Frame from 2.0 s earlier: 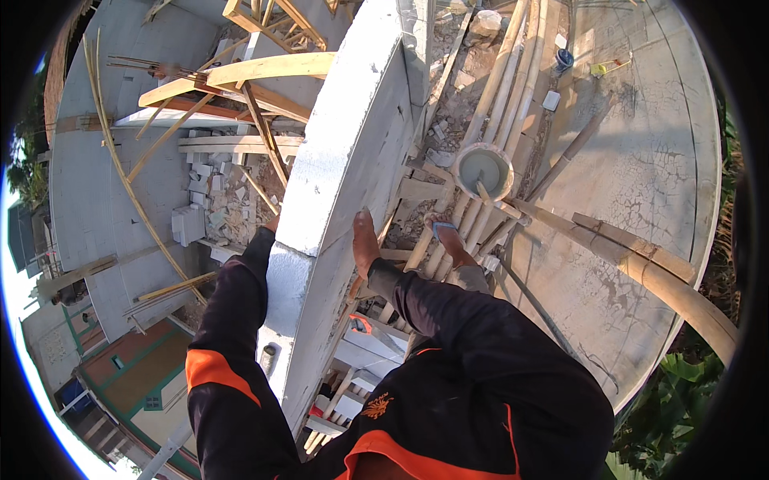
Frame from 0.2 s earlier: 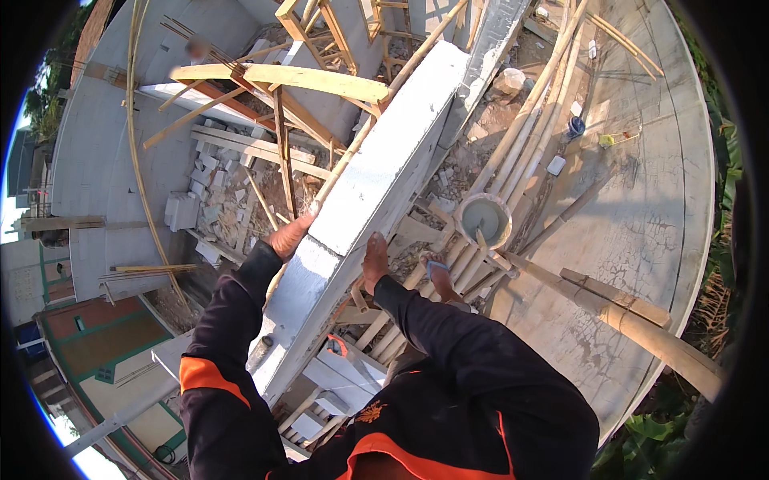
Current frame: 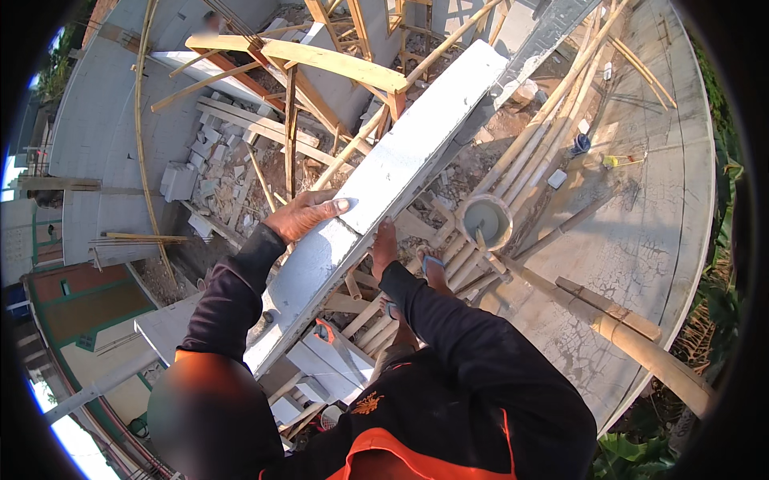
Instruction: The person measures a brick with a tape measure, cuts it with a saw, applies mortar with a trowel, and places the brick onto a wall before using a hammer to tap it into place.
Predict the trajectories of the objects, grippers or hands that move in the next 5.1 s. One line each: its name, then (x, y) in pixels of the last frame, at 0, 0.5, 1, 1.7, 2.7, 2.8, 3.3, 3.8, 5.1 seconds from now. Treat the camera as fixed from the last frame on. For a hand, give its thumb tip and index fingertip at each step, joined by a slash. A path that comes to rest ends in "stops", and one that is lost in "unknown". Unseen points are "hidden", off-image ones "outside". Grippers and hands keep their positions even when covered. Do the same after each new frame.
claw hammer with green and black handle: (260, 326) hidden hidden (427, 290) (417, 195) (415, 200) (448, 205) (539, 80) (485, 126)
left hand: (344, 205)/(344, 203) (360, 203)/(354, 191) (358, 196)/(350, 185) (361, 194)/(353, 180) (357, 198)/(350, 185) (355, 200)/(349, 188) (371, 169)/(353, 165) (374, 187)/(354, 166) (400, 189)/(369, 154)
right hand: (383, 220)/(377, 215) (389, 276)/(388, 271) (234, 322)/(220, 321) (448, 313)/(460, 292) (449, 235)/(448, 195) (446, 238)/(442, 200) (468, 240)/(468, 210) (540, 102)/(534, 98) (510, 165)/(508, 126)

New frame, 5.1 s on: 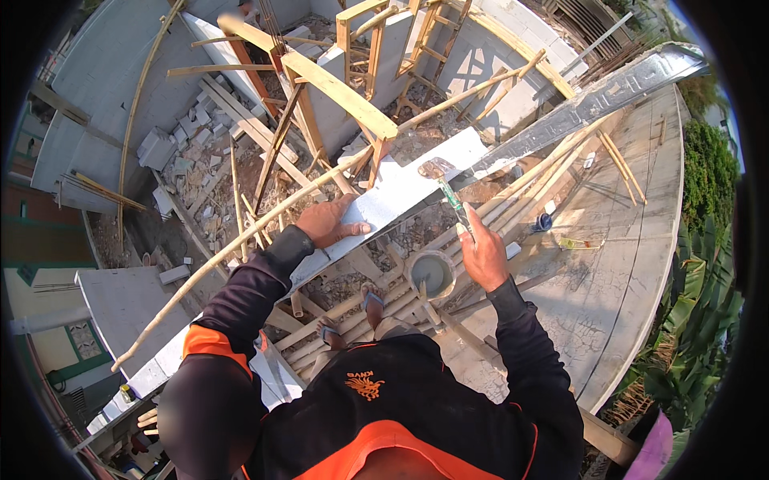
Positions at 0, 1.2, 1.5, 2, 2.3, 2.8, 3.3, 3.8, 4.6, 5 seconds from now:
claw hammer with green and black handle: (452, 198) (441, 208) (445, 228) (383, 303) (354, 296) (343, 288) (351, 291) (442, 248) (401, 246) (436, 237)
left hand: (369, 230)/(351, 193) (339, 235)/(324, 230) (340, 234)/(326, 229) (335, 242)/(333, 228) (332, 237)/(331, 229) (330, 229)/(333, 226) (334, 234)/(340, 214) (338, 238)/(349, 202) (343, 237)/(350, 203) (339, 237)/(342, 202)
right hand: (463, 233)/(470, 202) (456, 240)/(455, 209) (454, 257)/(458, 240) (385, 300)/(380, 310) (357, 292)/(346, 300) (342, 290)/(334, 298) (350, 291)/(343, 299) (411, 298)/(430, 276) (408, 288)/(417, 264) (433, 280)/(442, 267)

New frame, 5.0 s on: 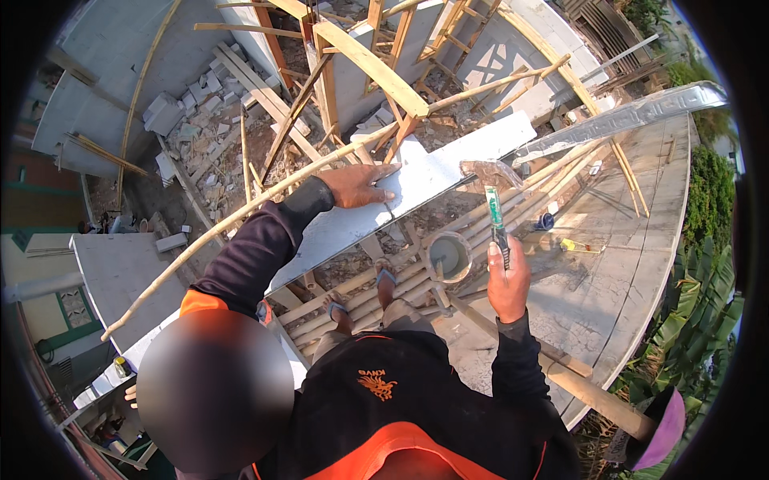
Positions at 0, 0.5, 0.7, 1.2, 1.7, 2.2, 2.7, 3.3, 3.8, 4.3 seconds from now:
claw hammer with green and black handle: (494, 208) (454, 206) (394, 204) (307, 224) (310, 231) (317, 229) stops
left hand: (397, 197)/(396, 164) (288, 225)/(273, 197) (270, 297)/(248, 283) (296, 336)/(275, 329) (262, 344)/(261, 331) unknown
right hand: (492, 248)/(498, 237) (472, 231)/(482, 219) (424, 225)/(426, 200) (339, 225)/(327, 205) (358, 214)/(350, 183) (536, 188)/(525, 184) (535, 151)/(532, 143) (521, 157)/(533, 152) (520, 160)/(526, 155) (514, 157)/(522, 152)

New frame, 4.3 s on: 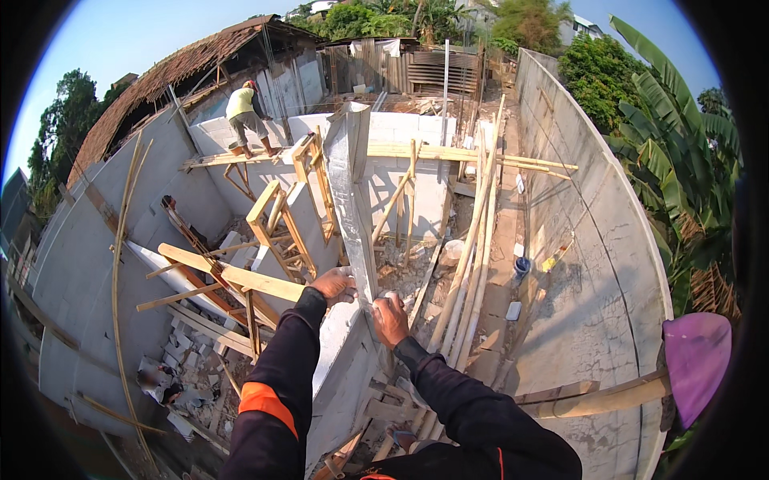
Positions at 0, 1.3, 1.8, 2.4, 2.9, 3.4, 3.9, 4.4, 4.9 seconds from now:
thin guide string: hidden (384, 300) (397, 305) (398, 265) (400, 256) (390, 267) (384, 280) (365, 281) (327, 323)
left hand: (359, 281)/(361, 278) (352, 320)/(357, 315) (399, 344)/(395, 331) (376, 301)/(362, 288) (384, 270)/(370, 254) (384, 269)/(371, 254) (382, 271)/(370, 254) (361, 270)/(368, 254) (328, 289)/(334, 265)
right hand: (374, 310)/(376, 302) (397, 266)/(396, 274) (403, 276)/(401, 279) (393, 226)/(391, 231) (406, 236)/(407, 240) (404, 272)/(401, 279) (388, 285)/(383, 287) (368, 276)/(357, 281) (351, 264)/(340, 267)

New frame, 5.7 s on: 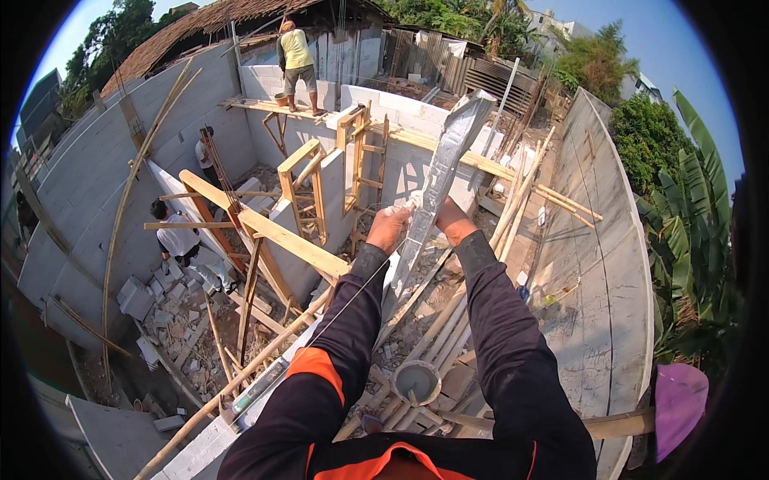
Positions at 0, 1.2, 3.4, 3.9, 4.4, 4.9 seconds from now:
thin guide string: (387, 260) (406, 284) hidden hidden (141, 479) (141, 479)
left hand: (409, 206)/(410, 214) (416, 223)/(409, 231) outside outside outside outside
right hand: (419, 200)/(415, 199) (433, 240)/(428, 230) (424, 175)/(456, 168) (357, 203)/(400, 180) (189, 438)/(167, 409) outside

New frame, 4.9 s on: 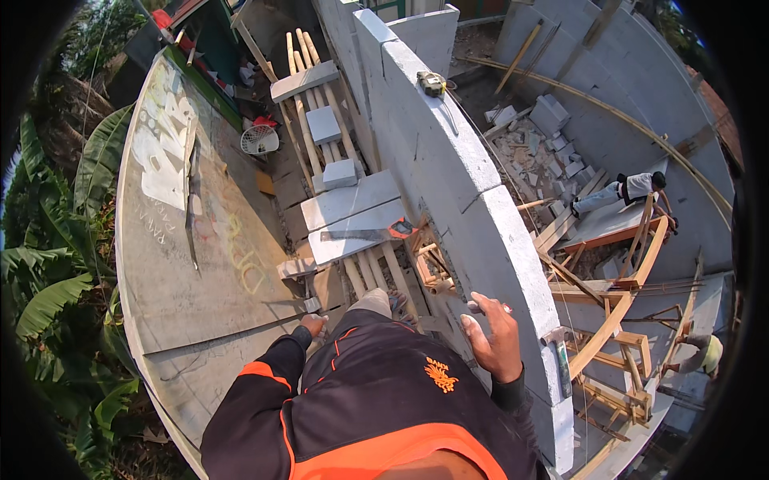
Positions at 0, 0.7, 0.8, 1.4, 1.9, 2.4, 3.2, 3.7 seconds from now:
left hand: (327, 317)/(325, 323) (307, 288)/(307, 295) (303, 284)/(303, 292) (291, 271)/(291, 279) (294, 256)/(293, 263) (293, 221)/(293, 226) (274, 194)/(270, 199) (253, 165)/(248, 171)
right hand: (467, 320)/(476, 296) (477, 209)/(495, 192) (482, 208)/(498, 193) (491, 211)/(501, 196) (491, 212)/(505, 189) (486, 209)/(506, 190) (482, 212)/(504, 192) (483, 221)/(506, 199)

